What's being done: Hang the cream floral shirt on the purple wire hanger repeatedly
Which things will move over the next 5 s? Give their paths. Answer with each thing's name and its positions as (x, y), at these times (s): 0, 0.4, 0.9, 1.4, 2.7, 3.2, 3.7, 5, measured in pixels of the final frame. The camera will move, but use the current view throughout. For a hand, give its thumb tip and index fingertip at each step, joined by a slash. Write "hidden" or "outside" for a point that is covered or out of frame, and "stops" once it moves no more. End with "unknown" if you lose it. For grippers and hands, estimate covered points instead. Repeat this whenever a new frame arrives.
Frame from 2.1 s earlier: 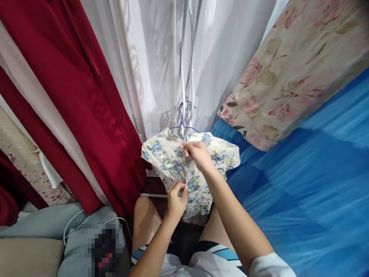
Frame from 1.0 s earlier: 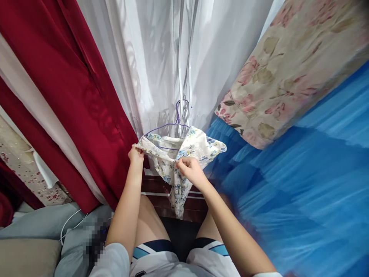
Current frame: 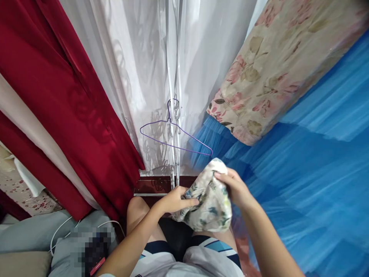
cream floral shirt: (209, 199) (189, 169) (177, 167) (174, 172) hidden (147, 193) (171, 167) (178, 169)
purple wire hanger: (172, 134) (172, 134) (172, 134) (166, 128) hidden hidden (180, 122) (179, 132)
left hand: (198, 201)/(197, 202) (164, 167)/(160, 173) (136, 150)/(136, 153) (142, 131)/(143, 125) unknown
right hand: (213, 174)/(211, 178) (200, 131)/(199, 133) (194, 137)/(193, 138) (202, 143)/(202, 144) (193, 223)/(175, 199) (203, 185)/(211, 153) (212, 148)/(212, 124) (178, 182)/(179, 186)

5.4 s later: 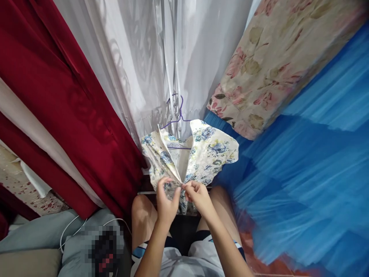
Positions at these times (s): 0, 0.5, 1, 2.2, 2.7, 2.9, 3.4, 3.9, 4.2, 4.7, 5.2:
cream floral shirt: (186, 163) (184, 162) (184, 165) (203, 160) (201, 196) (194, 187) (172, 163) (183, 161) (184, 167) stops
left hand: (175, 188)/(168, 180) (189, 191)/(191, 193) (176, 152)/(177, 141) (188, 158)/(190, 161) (190, 184)/(191, 190) (164, 183)/(161, 184) (147, 134)/(151, 131) (154, 138)/(157, 141) (155, 139)/(158, 142) (157, 131)/(159, 125) (140, 140)/(143, 142)
right hand: (184, 183)/(186, 191) (190, 160)/(192, 166) (186, 135)/(188, 142) (209, 170)/(209, 174) (204, 180)/(198, 179) (206, 169)/(203, 165) (191, 147)/(187, 148) (208, 137)/(218, 124) (208, 135)/(222, 121) (221, 143)/(215, 147) (228, 132)/(211, 141)

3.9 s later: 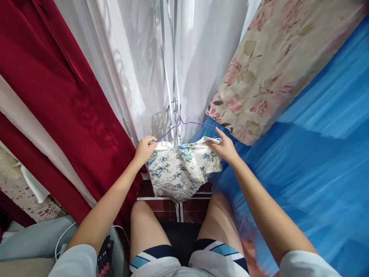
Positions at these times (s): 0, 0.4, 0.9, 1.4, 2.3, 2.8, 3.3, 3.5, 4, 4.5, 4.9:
cream floral shirt: (182, 167) (182, 172) (185, 175) (185, 174) hidden hidden (170, 180) (172, 178) (173, 169) (176, 169) (172, 173)
purple wire hanger: (183, 131) (183, 130) (178, 135) (179, 131) hidden hidden hidden (167, 137) (162, 133) stops
left hand: (154, 144)/(156, 147) (154, 145)/(157, 148) (156, 137)/(159, 131) (140, 146)/(142, 147) unknown
right hand: (206, 143)/(215, 130) (206, 141)/(219, 128) (218, 149)/(213, 153) (225, 139)/(209, 147) (258, 254)/(223, 217) unknown

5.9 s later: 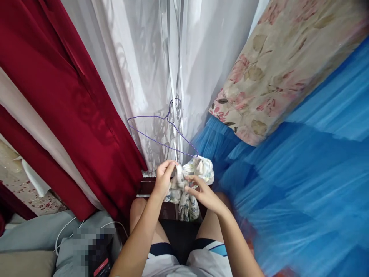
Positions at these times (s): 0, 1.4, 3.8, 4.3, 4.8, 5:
cream floral shirt: (190, 183) (173, 164) hidden (185, 171) (189, 176) (184, 173)
purple wire hanger: (164, 131) (164, 131) hidden (183, 123) (180, 134) (179, 134)
left hand: (174, 164)/(178, 167) (134, 140)/(138, 139) unknown
right hand: (187, 187)/(186, 181) (188, 138)/(188, 137) unknown

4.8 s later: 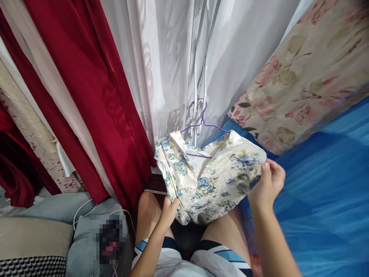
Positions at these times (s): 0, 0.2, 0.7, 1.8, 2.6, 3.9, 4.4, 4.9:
cream floral shirt: (203, 177) (197, 173) (197, 171) (202, 170) (203, 169) (225, 173) (201, 162) (198, 166)
purple wire hanger: (202, 134) (203, 133) (210, 131) (210, 131) (210, 131) (210, 131) (210, 131) (210, 128)
left hand: (178, 200)/(178, 194) (180, 205)/(180, 200) (176, 203)/(168, 192) (205, 144)/(209, 140) (164, 150)/(167, 152) (187, 174)/(191, 171) (158, 147)/(162, 149) (172, 130)/(167, 128)
right hand: (264, 166)/(266, 165) (215, 188)/(213, 190) (198, 185)/(200, 195) (211, 144)/(211, 151) (206, 171)/(207, 178) (255, 131)/(250, 135) (227, 134)/(224, 132) (236, 142)/(234, 137)

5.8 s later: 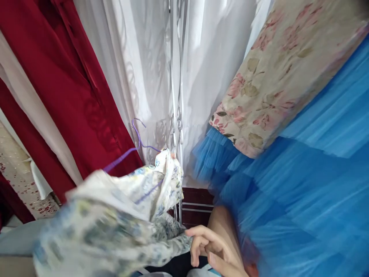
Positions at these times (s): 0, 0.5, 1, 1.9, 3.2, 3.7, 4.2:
cream floral shirt: hidden hidden (168, 180) (174, 174) (171, 177) (173, 167) (185, 182)
right hand: (210, 261)/(186, 238) (199, 253)/(187, 246) (186, 217)/(181, 218) (175, 206)/(179, 218) (176, 146)/(178, 152) (171, 169)/(175, 175) (187, 194)/(190, 200)

